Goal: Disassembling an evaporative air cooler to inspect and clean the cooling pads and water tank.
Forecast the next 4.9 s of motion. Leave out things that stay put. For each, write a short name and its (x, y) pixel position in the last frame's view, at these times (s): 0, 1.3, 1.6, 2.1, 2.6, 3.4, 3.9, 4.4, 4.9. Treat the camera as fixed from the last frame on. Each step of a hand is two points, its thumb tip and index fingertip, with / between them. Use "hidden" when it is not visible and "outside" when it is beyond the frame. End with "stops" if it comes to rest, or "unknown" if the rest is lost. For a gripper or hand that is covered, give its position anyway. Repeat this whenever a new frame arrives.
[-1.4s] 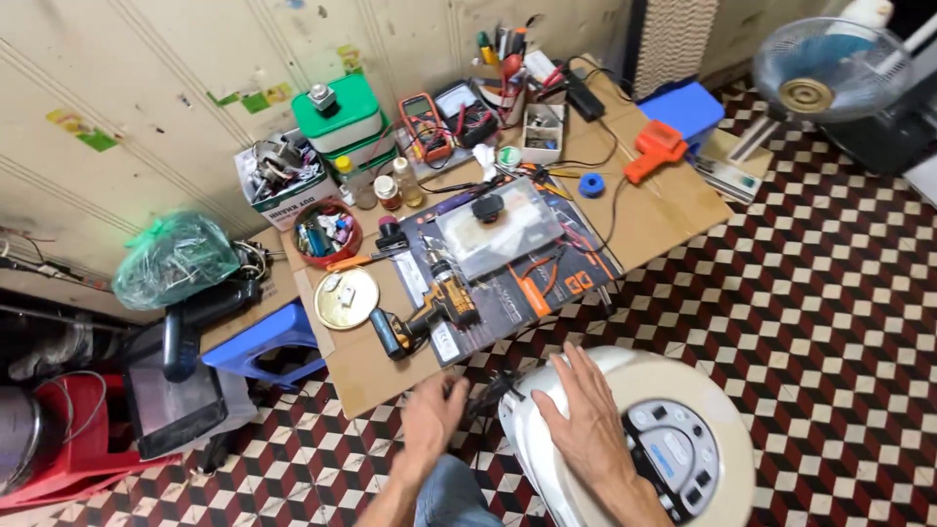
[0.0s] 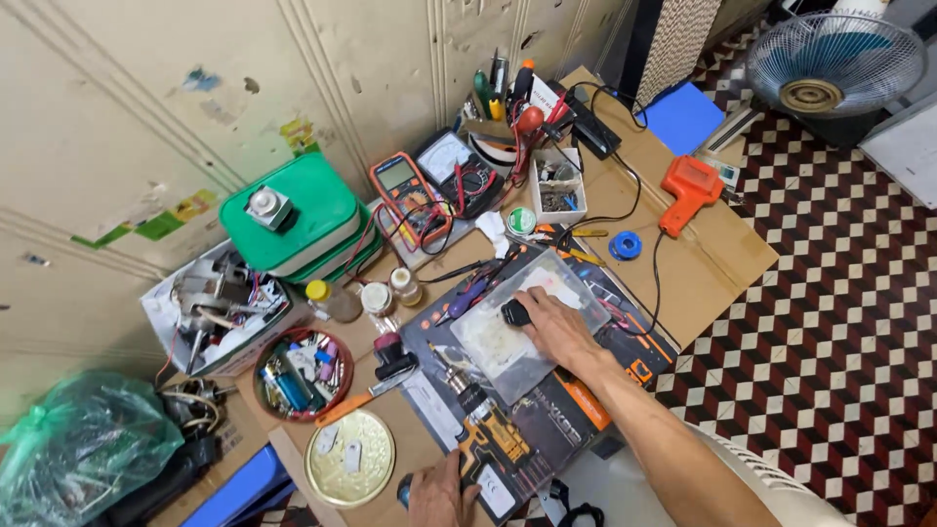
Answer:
clear plastic box: (524, 322) (524, 325) (528, 317) (553, 374) outside outside outside outside outside
small black component: (517, 310) (583, 194) stops
orange and black cordless drill: (486, 436) (481, 452) (483, 456) (480, 475) (452, 471) (452, 471) (452, 471) (441, 468) (490, 476)
left hand: (473, 491)/(454, 450) (475, 505)/(453, 467) (482, 510)/(460, 472) (483, 519)/(459, 479) outside outside outside outside outside
right hand: (529, 328)/(518, 290) (537, 345)/(537, 360) (542, 343)/(544, 354) (586, 404)/(584, 392) (443, 509)/(452, 492) outside/(341, 526) (267, 525)/(281, 484) (424, 490)/(432, 481) (480, 489)/(506, 506)

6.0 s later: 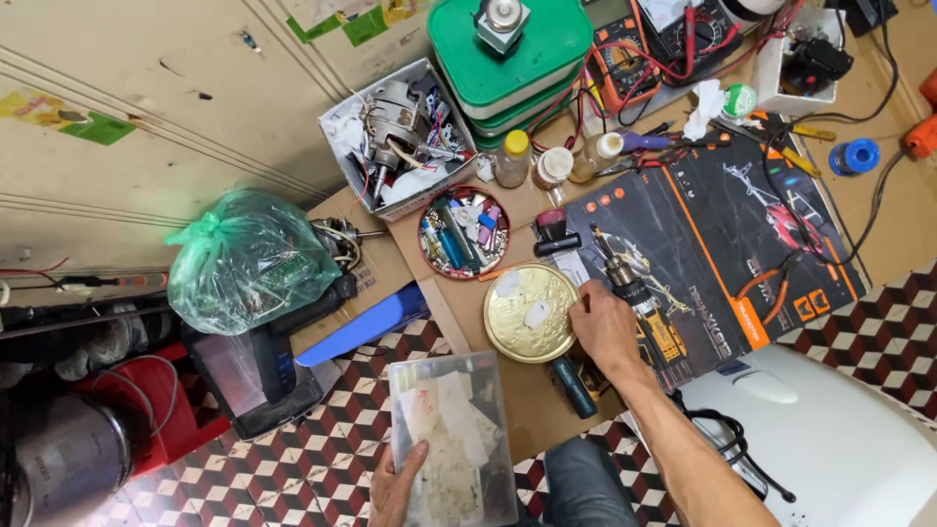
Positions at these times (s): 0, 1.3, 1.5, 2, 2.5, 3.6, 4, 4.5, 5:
clear plastic box: (451, 442) (532, 329) (540, 322) (560, 315) (689, 291) stops
orange and black cordless drill: (644, 322) (644, 322) (701, 288) (841, 330) outside outside outside outside outside
round gold tin lid: (530, 312) (577, 152) stops
left hand: (422, 444)/(422, 435) (484, 351)/(455, 337) (564, 347)/(544, 318) (561, 356)/(558, 307) (882, 489)/(883, 457) outside outside outside outside
right hand: (577, 301)/(581, 296) (561, 254)/(563, 241) (644, 307)/(650, 315) (690, 339)/(695, 335) outside outside outside outside outside

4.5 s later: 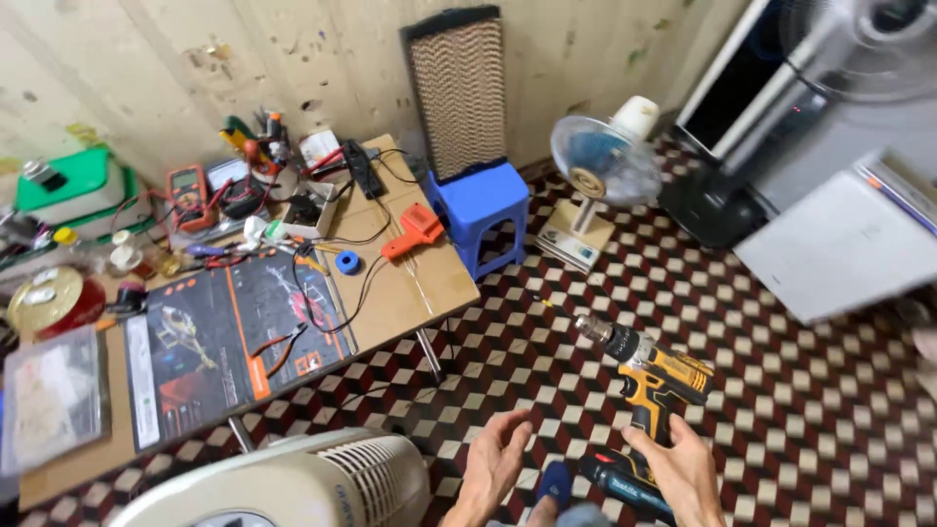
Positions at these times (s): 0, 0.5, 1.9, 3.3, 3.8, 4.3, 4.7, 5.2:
orange and black cordless drill: (654, 384) (604, 249) (522, 200) (503, 202) stops
orange soldering gun: (414, 230) (414, 230) (440, 247) (481, 136) (509, 237) (485, 277) (482, 293) hidden
left hand: (527, 429)/(522, 418) (461, 334)/(451, 328) (434, 273)/(423, 256) (483, 145)/(473, 157) (534, 225)/(540, 232) (448, 303)/(454, 311) (448, 314)/(451, 319) (427, 329)/(427, 334)
right hand: (630, 438)/(641, 431) (597, 286)/(604, 286) (526, 226)/(537, 210) (530, 272)/(527, 288) (543, 169)/(548, 190) (522, 259)/(528, 266) (508, 266)/(514, 269) (516, 290)/(508, 287)

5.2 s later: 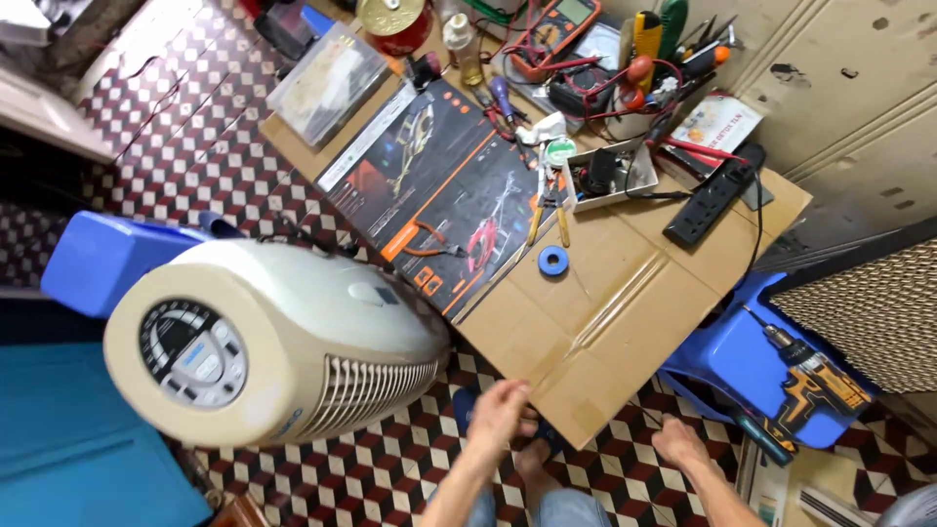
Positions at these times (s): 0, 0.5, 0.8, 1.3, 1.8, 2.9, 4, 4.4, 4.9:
orange-handled cutting pliers: (430, 240) (423, 229) (432, 235) (514, 231) (533, 245) (551, 244) (618, 219) (645, 209) (645, 209)
blue solder spool: (553, 262) (553, 262) (553, 262) (552, 270) (640, 242) stops
yellow-handled wire stripper: (548, 218) (548, 218) (548, 218) (548, 218) (548, 218) (557, 218) (647, 237) (676, 208) (676, 208)
left hand: (522, 386)/(522, 378) (444, 262)/(442, 225) (445, 250)/(449, 228) (514, 222)/(505, 226) (538, 230)/(536, 239) (562, 245)/(548, 251) (634, 241)/(635, 239) (609, 253)/(612, 210) (440, 399)/(428, 383)
right hand: (661, 435)/(663, 416) (656, 422)/(669, 408) (671, 375)/(682, 375) (548, 283)/(563, 251) (574, 287)/(590, 277) (580, 177)/(587, 167) (658, 292)/(666, 290) (590, 347)/(604, 336) (504, 349)/(510, 328)

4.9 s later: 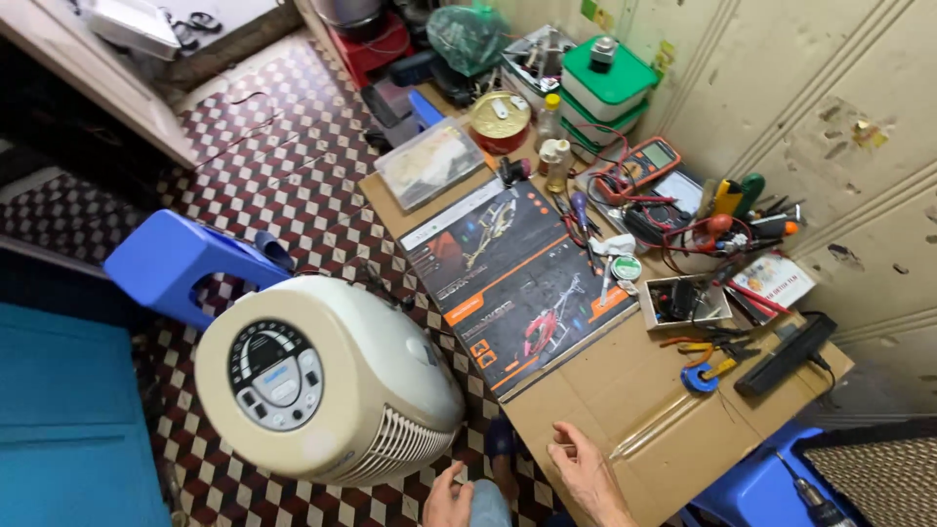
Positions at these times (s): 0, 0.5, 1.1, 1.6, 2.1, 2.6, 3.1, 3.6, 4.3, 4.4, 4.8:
white and beige air cooler: (322, 381) (322, 381) (383, 402) (358, 392) (346, 400) (380, 439) (394, 488) (366, 509) (368, 501) stops
left hand: (469, 481)/(458, 461) (294, 498)/(296, 486) (212, 359)/(231, 347) (225, 342)/(238, 342) (225, 350)/(240, 354) (267, 392)/(267, 376) (270, 450)/(287, 409) (250, 455)/(288, 448) (296, 433)/(312, 442) stops
right hand: (553, 448)/(559, 429) (445, 451)/(452, 433) (381, 467)/(412, 451) (390, 461)/(400, 455) outside (384, 438)/(422, 425) (398, 466)/(437, 457) (371, 508)/(412, 523) (389, 493)/(422, 503) (393, 495)/(425, 504) (392, 501)/(424, 506)

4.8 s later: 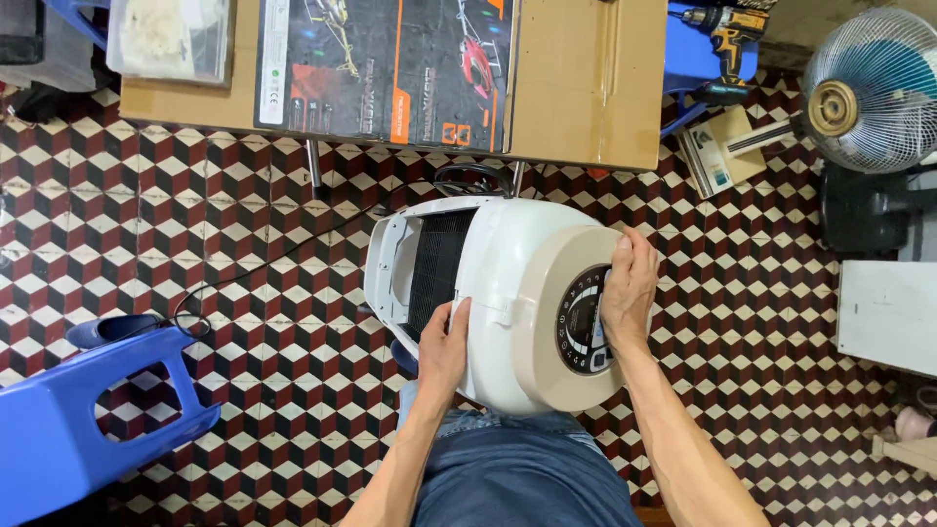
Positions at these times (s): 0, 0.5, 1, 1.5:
white and beige air cooler: (498, 305) (506, 303) (506, 297) (527, 309)
right hand: (627, 241)/(625, 228) (627, 244)/(629, 227) (653, 276)/(634, 273) (672, 298)/(641, 288)

